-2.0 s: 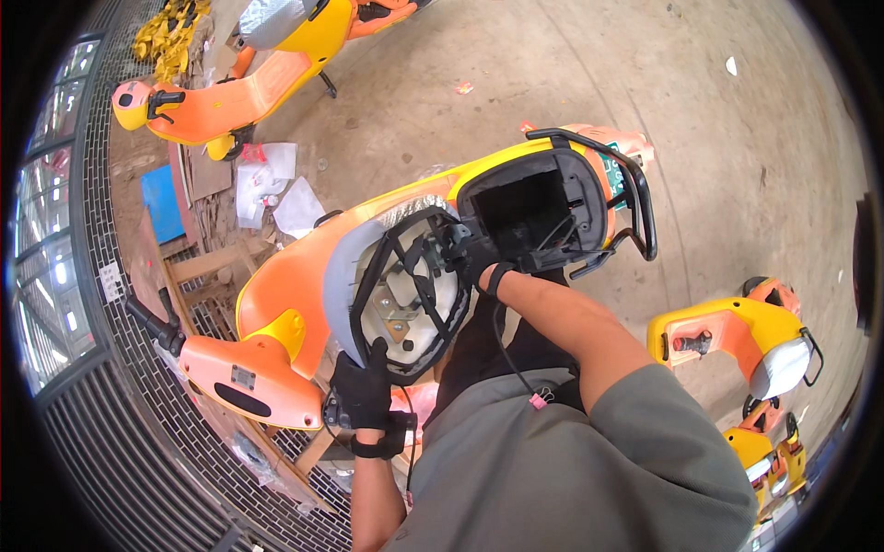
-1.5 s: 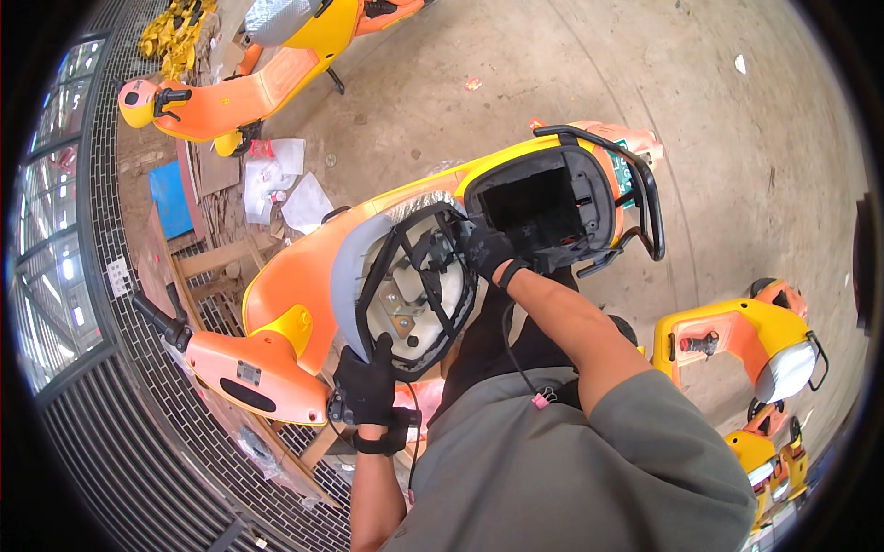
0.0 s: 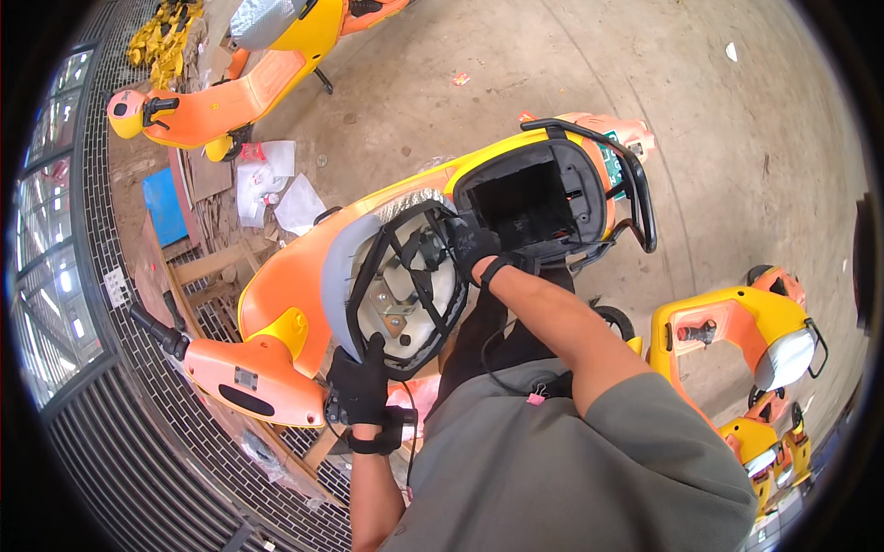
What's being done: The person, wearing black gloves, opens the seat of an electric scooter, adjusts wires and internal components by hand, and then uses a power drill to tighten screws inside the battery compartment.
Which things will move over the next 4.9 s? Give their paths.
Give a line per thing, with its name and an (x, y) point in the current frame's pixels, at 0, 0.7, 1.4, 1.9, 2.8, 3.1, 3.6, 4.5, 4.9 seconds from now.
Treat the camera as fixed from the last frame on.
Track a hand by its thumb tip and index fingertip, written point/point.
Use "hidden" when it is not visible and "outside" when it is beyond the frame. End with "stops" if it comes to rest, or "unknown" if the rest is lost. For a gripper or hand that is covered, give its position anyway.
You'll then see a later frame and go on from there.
left hand: (382, 337)/(365, 342) (383, 334)/(369, 341) (384, 336)/(367, 348) (385, 338)/(369, 346) (386, 341)/(370, 342) (386, 338)/(371, 348) (382, 335)/(364, 348) (394, 333)/(378, 353) (312, 335)/(347, 313)
right hand: (455, 229)/(453, 228) (459, 232)/(457, 230) (464, 241)/(466, 238) (465, 240)/(467, 240) (463, 243)/(466, 243) (459, 241)/(460, 241) (503, 265)/(504, 262) (384, 291)/(393, 291) (408, 275)/(405, 276)

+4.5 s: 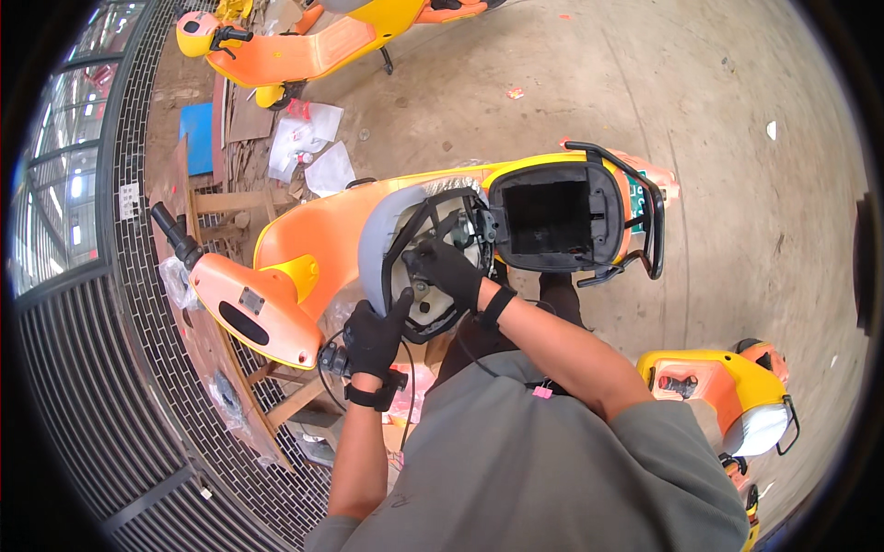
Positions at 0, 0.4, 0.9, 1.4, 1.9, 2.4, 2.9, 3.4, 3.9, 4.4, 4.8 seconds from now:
left hand: (404, 298)/(382, 316) (324, 284)/(364, 270) (330, 296)/(355, 267) (330, 297)/(360, 263) (345, 290)/(364, 265) (366, 297)/(356, 277) (424, 311)/(398, 298) (421, 318)/(385, 298) (426, 319)/(386, 296) (427, 326)/(385, 304) (431, 336)/(388, 313)
right hand: (404, 258)/(410, 262) (429, 249)/(424, 251) (438, 243)/(440, 242) (364, 315)/(352, 309) (358, 309)/(356, 302) (371, 283)/(362, 284) (369, 280)/(356, 280) (529, 241)/(529, 230) (502, 226)/(506, 222) (503, 221)/(497, 213) (490, 211)/(493, 206)

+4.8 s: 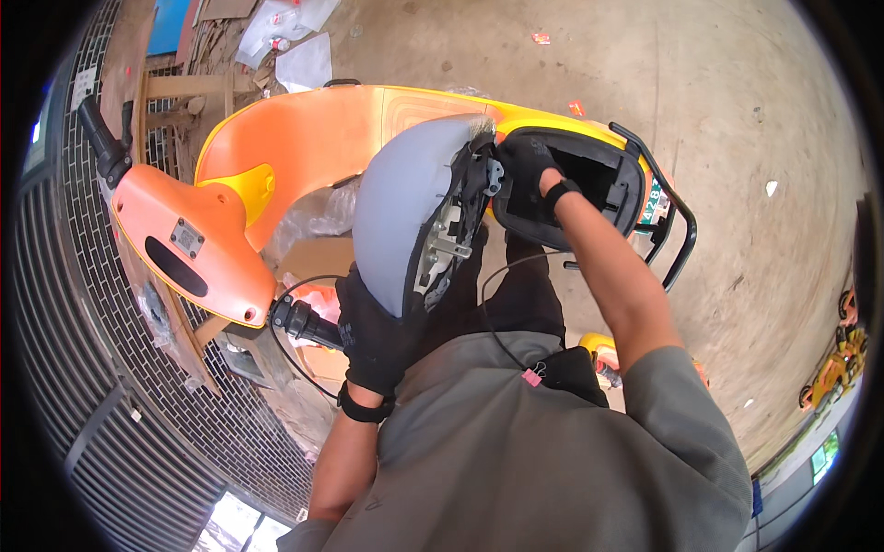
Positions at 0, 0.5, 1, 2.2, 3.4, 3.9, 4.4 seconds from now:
gray scooter seat: (420, 217) (415, 224) (419, 215) (426, 200) stops
left hand: (416, 302)/(365, 263) (414, 309)/(378, 283) (416, 301)/(376, 262) (414, 285)/(378, 245) (422, 284)/(374, 248) stops
right hand: (497, 158)/(500, 152) (487, 142)/(487, 140) (491, 140)/(494, 134) (501, 179)/(499, 170) (492, 175)/(494, 173) (492, 169)/(492, 167) (486, 174)/(486, 173)

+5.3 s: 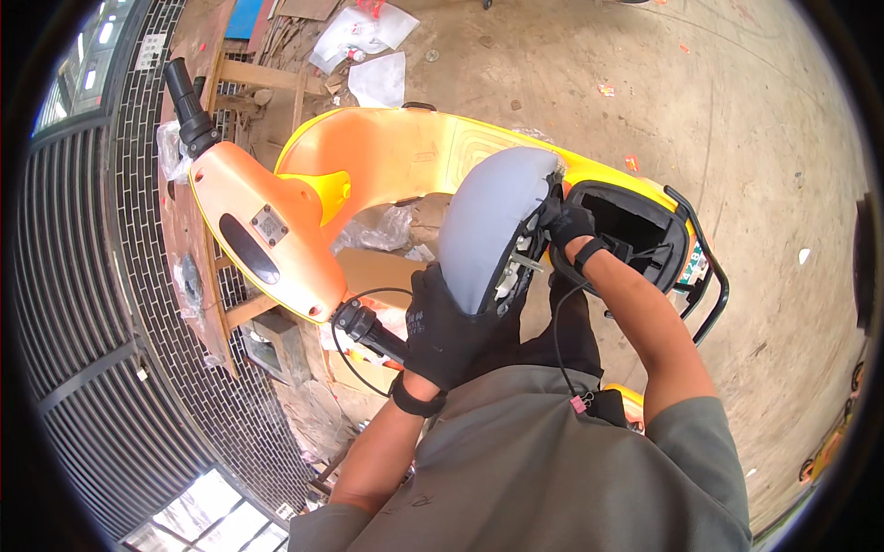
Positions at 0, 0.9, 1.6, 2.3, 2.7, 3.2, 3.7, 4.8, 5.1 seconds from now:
gray scooter seat: (497, 230) (501, 232) (501, 232) (497, 231) (499, 232) (496, 233) (499, 232) (494, 242) (475, 236)
left hand: (489, 304)/(450, 265) (490, 306)/(450, 264) (489, 304)/(447, 264) (487, 307)/(446, 266) (487, 307)/(446, 269) (487, 307)/(446, 268) (488, 307)/(445, 268) (467, 318)/(437, 282) (442, 326)/(416, 285)
right hand: (548, 214)/(553, 216) (554, 222)/(557, 220) (553, 223)/(557, 217) (547, 202)/(546, 202) (548, 208)/(549, 209) (548, 216)/(549, 212) (550, 211)/(551, 210) (545, 222)/(552, 220) (542, 243)/(551, 231)

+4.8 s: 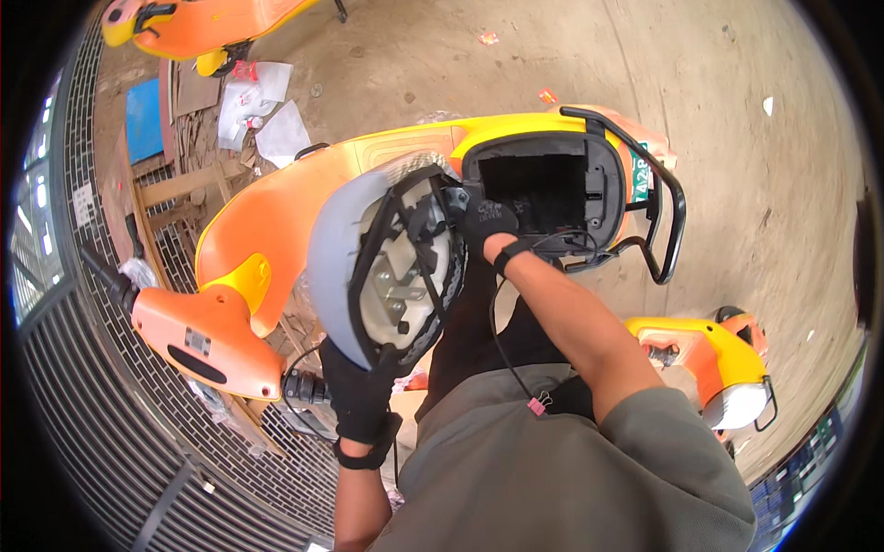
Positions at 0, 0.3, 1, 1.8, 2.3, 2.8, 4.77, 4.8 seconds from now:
left hand: (391, 350)/(351, 328) (374, 365)/(339, 336) (379, 353)/(345, 325) (384, 343)/(353, 325) (389, 342)/(354, 322) (393, 341)/(361, 319) (406, 335)/(369, 301) (405, 334)/(367, 300)
right hand: (458, 206)/(468, 199) (461, 230)/(468, 212) (450, 201)/(449, 203) (449, 197)/(451, 202) (445, 193)/(448, 195) (450, 196)/(456, 198) (526, 239)/(530, 229) (545, 248)/(550, 242)

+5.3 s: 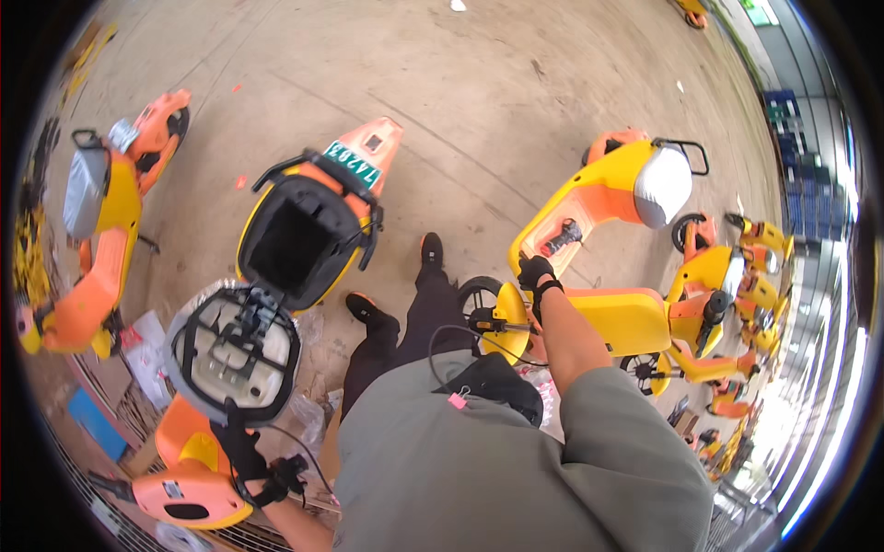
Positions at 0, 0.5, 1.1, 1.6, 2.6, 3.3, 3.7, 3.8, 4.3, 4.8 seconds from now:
gray scooter seat: (232, 352) (207, 388) (196, 403) (237, 354) stops
gray and red cordless power drill: (562, 237) (573, 250) (562, 249) (527, 175) (341, 219) (306, 196) (320, 80) (301, 117) (312, 298) (296, 321)
left hand: (230, 397)/(218, 396) (209, 459)/(203, 449) (207, 481)/(195, 466) (237, 400)/(223, 407) (262, 377)/(229, 405) (262, 380)/(234, 409) (261, 380)/(232, 407) (260, 379)/(230, 405) (261, 384)/(233, 402) (267, 394)/(233, 410)
right hand: (518, 271)/(523, 268) (563, 247)/(563, 256) (554, 244)/(556, 249) (529, 178)/(511, 164) (331, 287)/(305, 255) (291, 226)/(274, 216) (233, 198)/(217, 142) (239, 232)/(212, 185) (329, 300)/(320, 296) (311, 320)/(308, 312)

